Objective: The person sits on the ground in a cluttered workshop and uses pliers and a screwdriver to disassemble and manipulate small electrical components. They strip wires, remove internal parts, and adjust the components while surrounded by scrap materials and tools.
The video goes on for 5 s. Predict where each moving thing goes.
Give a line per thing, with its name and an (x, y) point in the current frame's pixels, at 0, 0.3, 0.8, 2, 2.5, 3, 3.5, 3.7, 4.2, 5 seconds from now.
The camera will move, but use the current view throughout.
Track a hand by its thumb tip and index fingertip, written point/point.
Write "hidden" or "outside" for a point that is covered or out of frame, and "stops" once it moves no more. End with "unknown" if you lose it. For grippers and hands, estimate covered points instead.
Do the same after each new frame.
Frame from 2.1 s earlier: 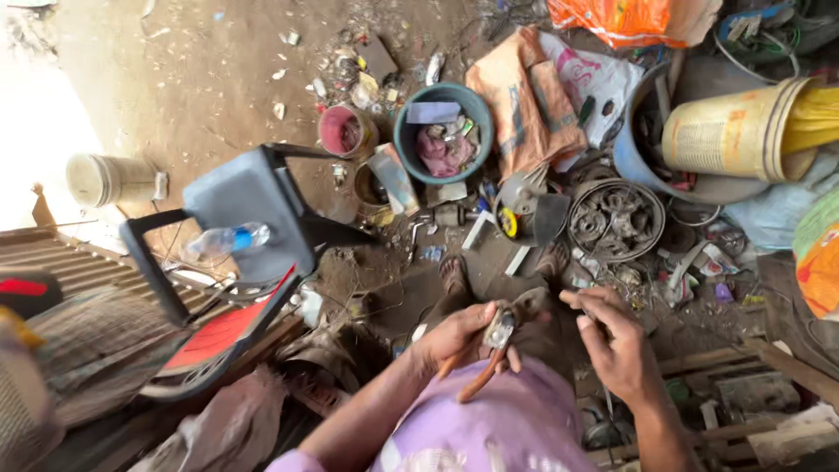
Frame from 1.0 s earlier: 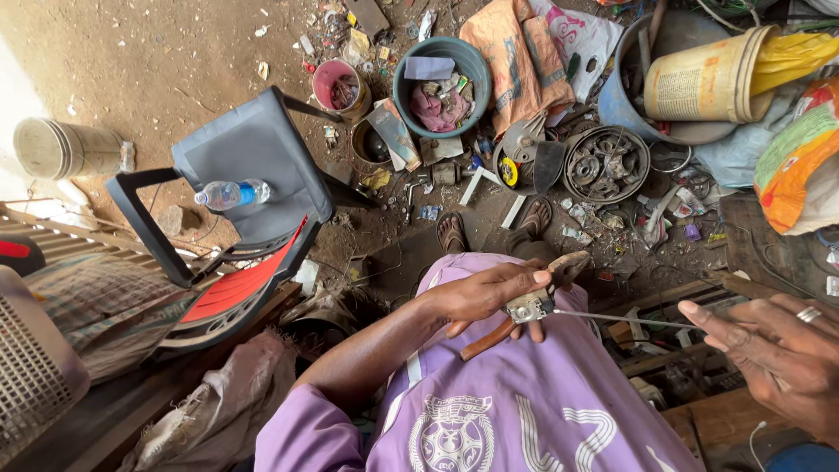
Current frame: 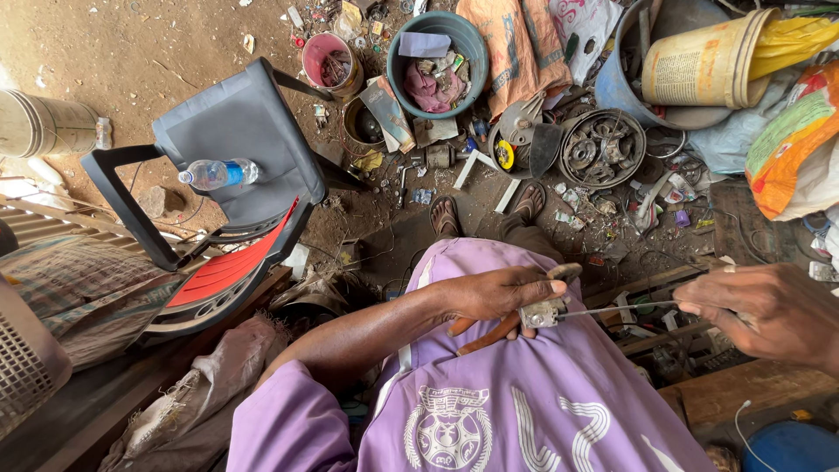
orange-handled pliers: (514, 316) (519, 324) (543, 296) (512, 251) (529, 266) (542, 240) (550, 243) (550, 244) (557, 260) (559, 254)
long thin screwdriver: (642, 305) (614, 314) (605, 320) (628, 247) (634, 241) (645, 255) (662, 243) (662, 254) (624, 341) (617, 310)
small metal motor body: (540, 313) (548, 318) (532, 275) (501, 260) (528, 278) (544, 293) (548, 306) stops
small metal motor end piece with copper: hidden hidden hidden (578, 291) (581, 294) (585, 312) (603, 319) (602, 320) (582, 313) (578, 314)
left hand: (555, 283)/(553, 308) (570, 292)/(567, 313) (539, 241)/(572, 273) (492, 221)/(540, 225) (561, 309)/(577, 274) (579, 337)/(568, 294) (581, 344)/(571, 311) (582, 344)/(572, 311) (570, 335)/(570, 319) (564, 336)/(572, 315)
right hand: (689, 316)/(673, 303) (645, 326)/(634, 312) (584, 323)/(596, 306) (593, 305)/(588, 286) (595, 305)/(587, 278) (600, 323)/(595, 296) (622, 329)/(601, 298) (615, 333)/(602, 297) (582, 320)/(601, 297) (584, 318)/(593, 297)

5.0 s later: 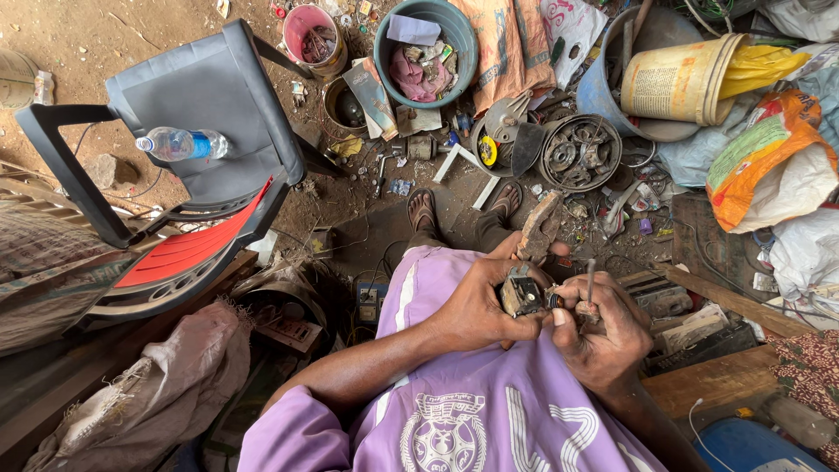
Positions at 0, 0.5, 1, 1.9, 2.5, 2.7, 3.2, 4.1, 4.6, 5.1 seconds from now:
orange-handled pliers: (534, 243) (535, 244) (537, 248) (499, 236) (450, 231) (451, 219) (489, 202) (497, 206) (497, 206) (503, 217)
long thin screwdriver: (589, 295) (600, 291) (634, 274) (610, 225) (563, 180) (526, 200) (508, 217) (514, 215) (524, 215) (524, 215)
small metal motor body: (523, 296) (526, 299) (525, 291) (491, 265) (440, 252) (440, 242) (480, 225) hidden hidden hidden
small metal motor end piece with copper: (552, 300) (554, 302) (555, 296) (547, 289) (520, 243) (501, 253) (482, 261) (477, 246) (487, 221) (504, 225)
left hand: (539, 322)/(546, 302) (549, 327)/(549, 303) (537, 318)/(549, 298) (515, 289)/(517, 275) (447, 265)/(435, 252) (449, 253)/(436, 238) (483, 233)/(482, 218) (474, 247)/(481, 242) (487, 223)/(493, 219) (501, 225)/(508, 223)
right hand: (558, 304)/(566, 284) (560, 305)/(567, 287) (565, 308)/(573, 286) (560, 297)/(554, 279) (519, 247)/(523, 233) (494, 253)/(496, 249) (478, 258)/(480, 260) (478, 248)/(477, 248) (475, 235)/(484, 231) (486, 227)/(488, 222)

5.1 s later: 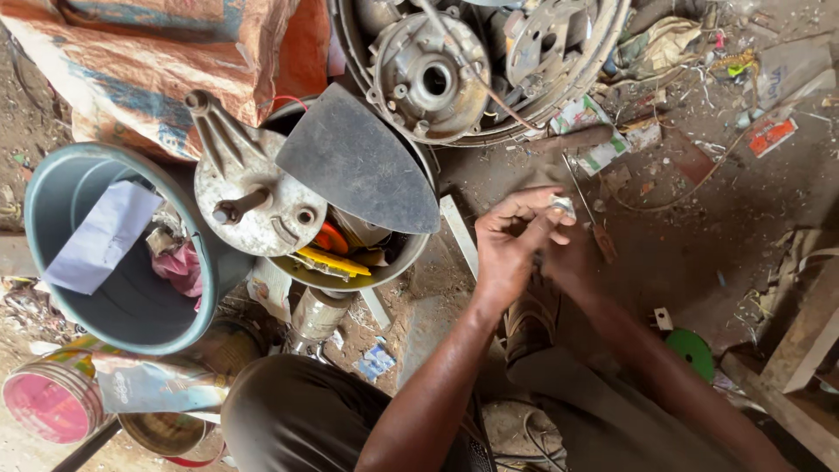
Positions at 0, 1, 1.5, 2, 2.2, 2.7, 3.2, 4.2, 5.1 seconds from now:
orange-handled pliers: (536, 193) (639, 215) (638, 224) (617, 250) (609, 251) (606, 253) (610, 260) (617, 266) (651, 256)
small metal motor end piece with copper: (561, 206) (596, 196) (616, 212) (597, 225) (586, 212) (575, 205) (580, 209) (576, 228) (595, 223)
left hand: (556, 212)/(560, 191) (578, 218)/(583, 190) (621, 252)/(599, 195) (588, 240)/(596, 205) (577, 234)/(576, 203) (563, 219)/(575, 198) (561, 215)/(564, 217) (559, 222)/(589, 209) (575, 236)/(594, 190)
right hand: (536, 218)/(530, 208) (633, 259)/(654, 211) (632, 250)/(644, 227) (612, 278)/(606, 254) (609, 281)/(601, 264) (607, 293)/(600, 282) (613, 299)/(608, 290) (619, 309)/(614, 299) (657, 300)/(648, 258)

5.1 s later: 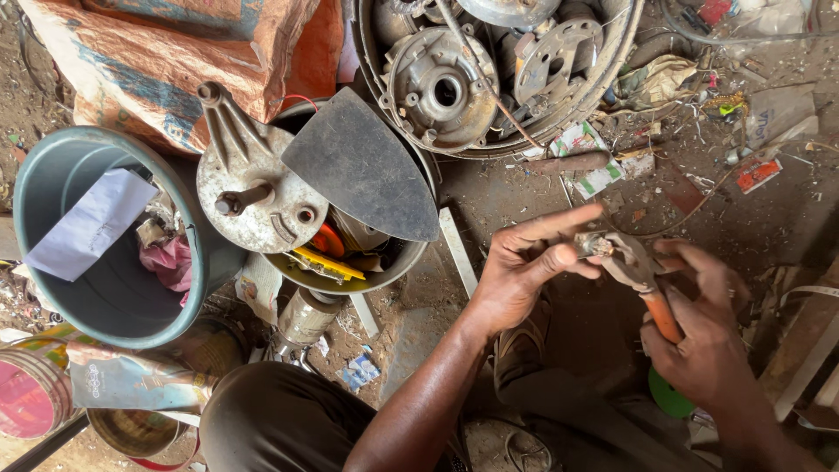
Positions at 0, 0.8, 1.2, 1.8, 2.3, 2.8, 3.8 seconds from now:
orange-handled pliers: (645, 278) (663, 269) (647, 278) (634, 287) (612, 315) (609, 319) (619, 300)
small metal motor end piece with copper: (591, 244) (606, 251) (592, 251) (576, 240) (561, 257) (564, 254) (568, 256)
left hand: (573, 254)/(592, 212) (591, 274)/(595, 245) (588, 272)/(592, 245) (559, 260)/(574, 233) (561, 253)/(569, 227) (568, 258)/(560, 248) (569, 264)/(560, 254)
right hand: (650, 322)/(642, 281) (701, 295)/(695, 268) (682, 309)/(685, 282) (661, 331)/(663, 306) (632, 368)/(618, 352) (624, 367)/(625, 358) (642, 336)/(625, 301)

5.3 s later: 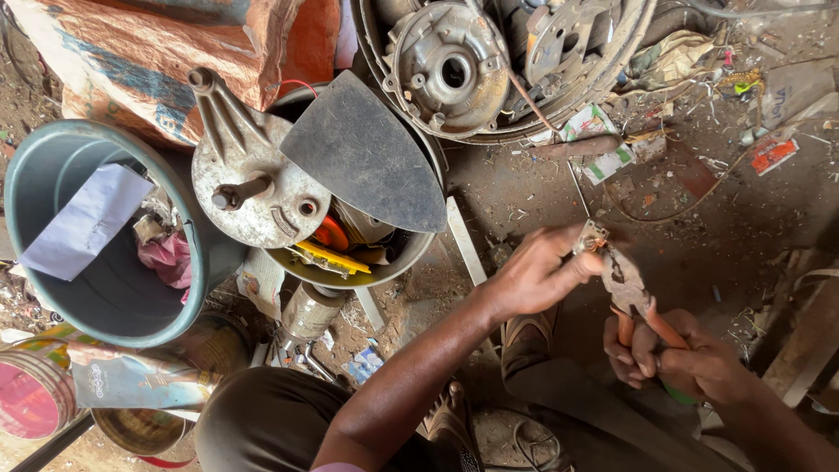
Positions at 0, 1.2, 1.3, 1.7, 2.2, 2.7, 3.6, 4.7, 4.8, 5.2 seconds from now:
orange-handled pliers: (633, 295) (656, 291) (652, 289) (670, 291) (702, 311) (695, 281) (673, 266) (649, 300) (644, 297) (643, 309)
small metal motor end piece with copper: (590, 237) (601, 221) (598, 217) (611, 237) (626, 255) (622, 238) (612, 223) hidden hidden hidden
left hand: (587, 263)/(612, 247) (588, 228)/(618, 209) (586, 219)/(619, 223) (558, 251)/(599, 244) (613, 264)/(625, 265) (604, 246)/(636, 237) (605, 236)/(603, 190) (578, 260)/(599, 270) (573, 281)/(603, 261) (595, 252)/(608, 250)
right hand: (668, 357)/(651, 373) (674, 348)/(667, 342) (665, 353)/(661, 338) (713, 345)/(703, 316) (743, 374)/(736, 360) (718, 356)/(723, 294) (689, 331)/(699, 281) (648, 338)/(647, 339) (649, 340)/(646, 342) (647, 346)/(645, 351)

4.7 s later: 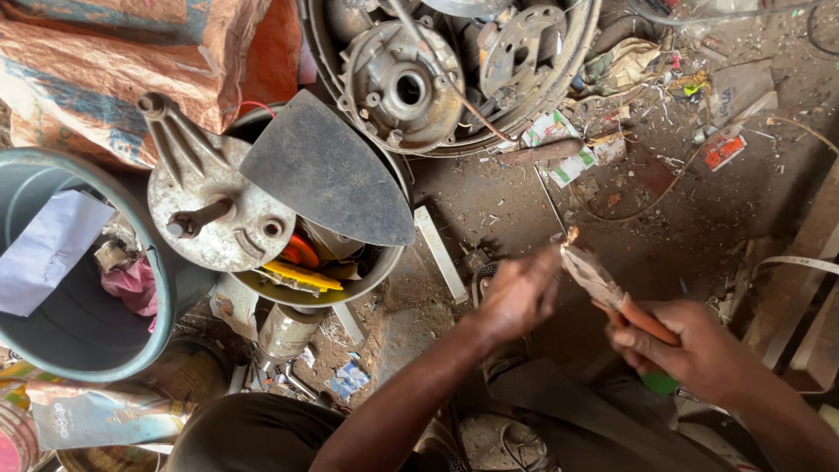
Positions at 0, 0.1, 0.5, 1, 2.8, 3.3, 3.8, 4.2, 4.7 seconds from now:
orange-handled pliers: (612, 296) (607, 294) (608, 305) (588, 274) hidden hidden hidden (581, 261) hidden
left hand: (544, 263)/(565, 271) (542, 284)/(568, 263) (559, 254)/(571, 252) (553, 244)/(558, 240) outside outside (280, 444)/(279, 431) (285, 437)/(281, 422) (322, 444)/(319, 426)
right hand: (614, 333)/(614, 334) (615, 335)/(613, 337) (614, 340)/(614, 346) (599, 310)/(582, 313) (415, 255)/(419, 233) unknown

